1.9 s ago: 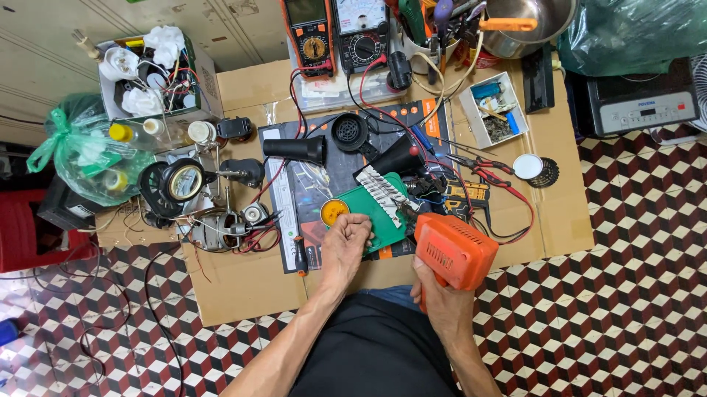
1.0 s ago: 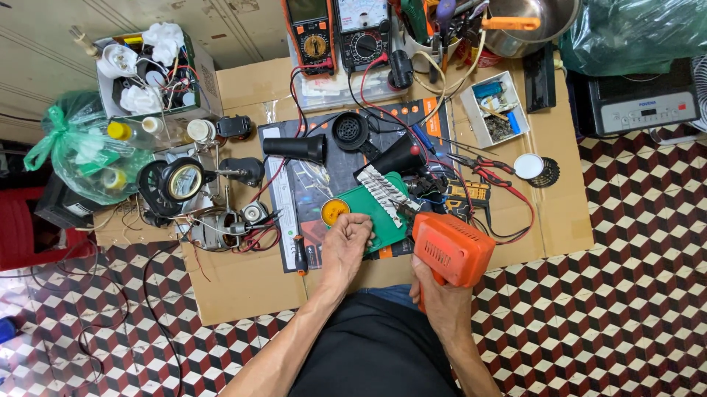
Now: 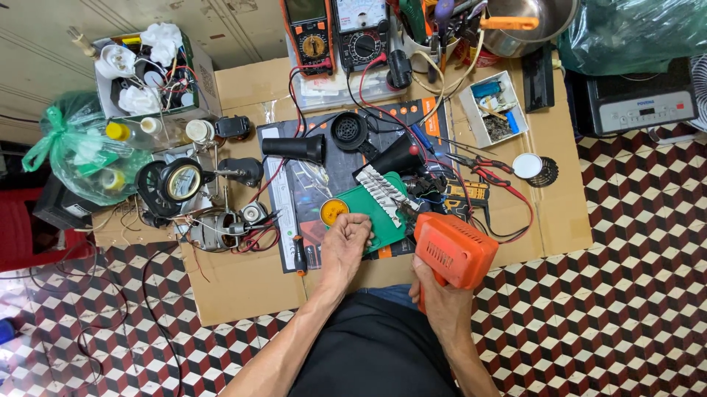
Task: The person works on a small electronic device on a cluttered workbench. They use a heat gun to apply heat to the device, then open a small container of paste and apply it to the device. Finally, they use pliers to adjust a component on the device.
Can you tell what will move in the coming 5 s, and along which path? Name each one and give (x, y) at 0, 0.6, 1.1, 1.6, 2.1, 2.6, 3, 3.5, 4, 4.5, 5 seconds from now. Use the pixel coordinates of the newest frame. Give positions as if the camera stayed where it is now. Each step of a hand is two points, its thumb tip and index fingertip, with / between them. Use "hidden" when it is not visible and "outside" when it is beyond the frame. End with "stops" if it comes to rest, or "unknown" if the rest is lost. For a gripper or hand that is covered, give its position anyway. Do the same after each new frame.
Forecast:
orange soldering gun: (454, 250) (548, 271) (610, 224) (582, 190) (581, 180) (562, 182) (560, 172) stops
small metal tin of amber flux paste: (334, 211) (334, 211) (334, 211) (334, 211) (334, 211) (334, 211) (334, 211) (334, 211) (334, 211) (316, 229) (438, 278)
round tin lid with green label: (527, 165) (527, 165) (527, 165) (527, 165) (527, 165) (527, 165) (527, 165) (504, 159) (492, 203) (446, 226) (447, 274)
left hand: (368, 224)/(367, 222) (376, 218)/(364, 204) (349, 233)/(325, 222) (378, 274)/(348, 268) (403, 279)/(373, 272) (428, 271)/(400, 263) (437, 267)/(423, 256) (368, 283)/(361, 273) (324, 242)/(297, 206) (332, 243)/(309, 217) (451, 303)/(426, 261)
right hand: (418, 256)/(414, 265) (522, 271)/(503, 270) (601, 219)/(574, 224) (571, 182)/(550, 187) (572, 173)/(554, 172) (545, 175)/(531, 181) (542, 177)/(548, 166) (503, 171)/(493, 137) (491, 197)/(483, 182) (455, 221)/(439, 197) (446, 285)/(434, 246)

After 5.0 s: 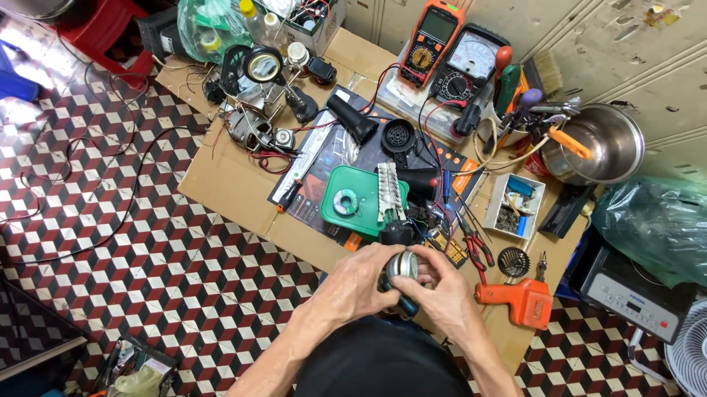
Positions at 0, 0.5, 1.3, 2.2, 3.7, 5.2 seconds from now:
small metal tin of amber flux paste: (398, 268) (433, 286) (443, 286) (447, 278) (445, 273) (456, 295)
round tin lid with green label: (408, 267) (451, 302) (463, 307) (473, 306) (468, 304) (482, 326)
left hand: (394, 291)/(399, 247) (443, 320)/(442, 259) (450, 319)/(448, 268) (445, 296)/(447, 264) (443, 283)/(447, 257) (454, 301)/(469, 290)
right hand: (397, 281)/(410, 251) (454, 287)/(441, 262) (458, 296)/(452, 266) (460, 304)/(461, 264) (474, 288)/(466, 262) (456, 329)/(472, 284)

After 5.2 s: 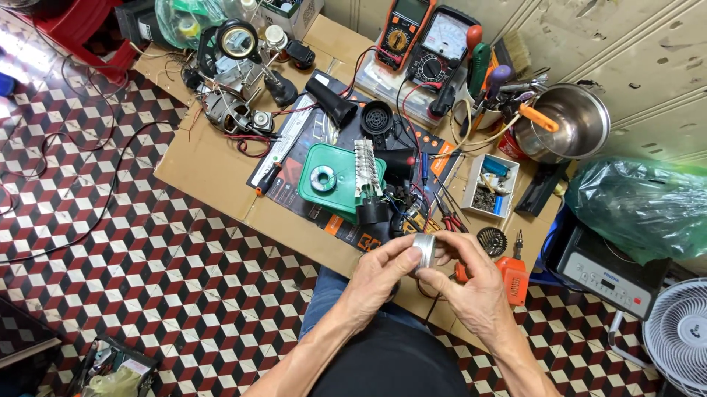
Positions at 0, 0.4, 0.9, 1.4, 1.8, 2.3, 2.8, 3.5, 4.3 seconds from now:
small metal tin of amber flux paste: (420, 250) (425, 244) (417, 238) (420, 239) (421, 243) (427, 235) (419, 240) (428, 244) (434, 239)
round tin lid with green label: (428, 250) (433, 244) (427, 240) (428, 239) (429, 244) (435, 236) (427, 241) (436, 244) (442, 238)
left hand: (414, 251)/(430, 244) (421, 254)/(426, 227) (410, 220)/(429, 240) (414, 225)/(431, 243) (413, 228)/(431, 241) (426, 249)/(429, 221) (410, 231)/(428, 234) (424, 252)/(431, 228) (418, 223)/(441, 235)
right hand: (418, 279)/(433, 237) (426, 267)/(435, 229) (423, 265)/(437, 216) (423, 258)/(437, 224) (420, 272)/(433, 222) (434, 253)/(432, 234) (423, 271)/(437, 219) (453, 252)/(443, 255) (424, 259)/(452, 224)

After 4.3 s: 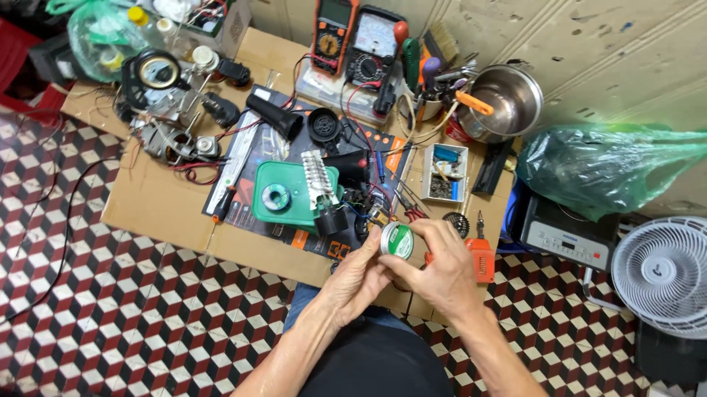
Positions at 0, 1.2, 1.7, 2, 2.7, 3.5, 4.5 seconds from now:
small metal tin of amber flux paste: (392, 243) (436, 200) (441, 167) stops
round tin lid with green label: (399, 240) (436, 197) (441, 165) stops
left hand: (373, 230)/(400, 236) (385, 223)/(400, 239) (324, 223)/(289, 214) (333, 218)/(302, 214) (319, 222)/(318, 207) (321, 211)/(330, 211) (329, 208)/(313, 203)
right hand: (386, 265)/(408, 224) (426, 202)/(447, 185) (397, 192)/(411, 171) (357, 227)/(360, 215) (336, 201)/(335, 195) (338, 212)/(332, 200) (336, 197)/(335, 187)

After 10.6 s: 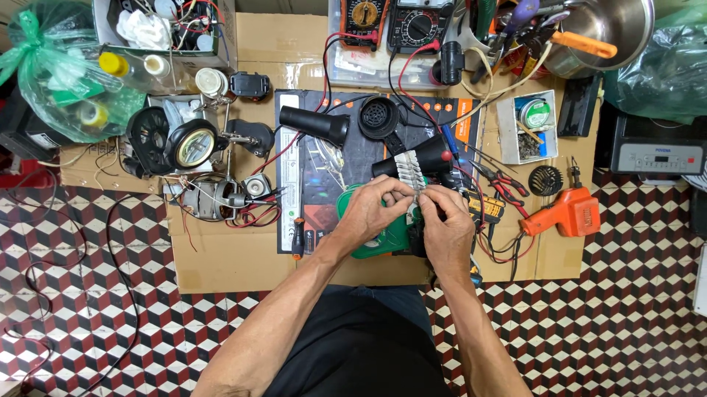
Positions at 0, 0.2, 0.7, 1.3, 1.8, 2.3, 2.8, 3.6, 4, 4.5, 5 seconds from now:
left hand: (410, 203)/(410, 194) (411, 203)/(409, 194) (413, 205)/(410, 194) (411, 203)/(411, 193) (411, 202)/(411, 193) (411, 206)/(411, 192) (412, 203)/(407, 194) (410, 203)/(408, 190) (410, 202)/(410, 189) (410, 202)/(411, 191) (398, 197)/(397, 186)
right hand: (423, 198)/(425, 193) (422, 198)/(424, 193) (424, 197)/(424, 192) (424, 197)/(425, 192) (426, 197)/(426, 191) (426, 196)/(426, 191) (425, 197)/(426, 190) (424, 198)/(424, 191) (425, 199)/(425, 192) (430, 200)/(429, 190) (438, 201)/(437, 195)

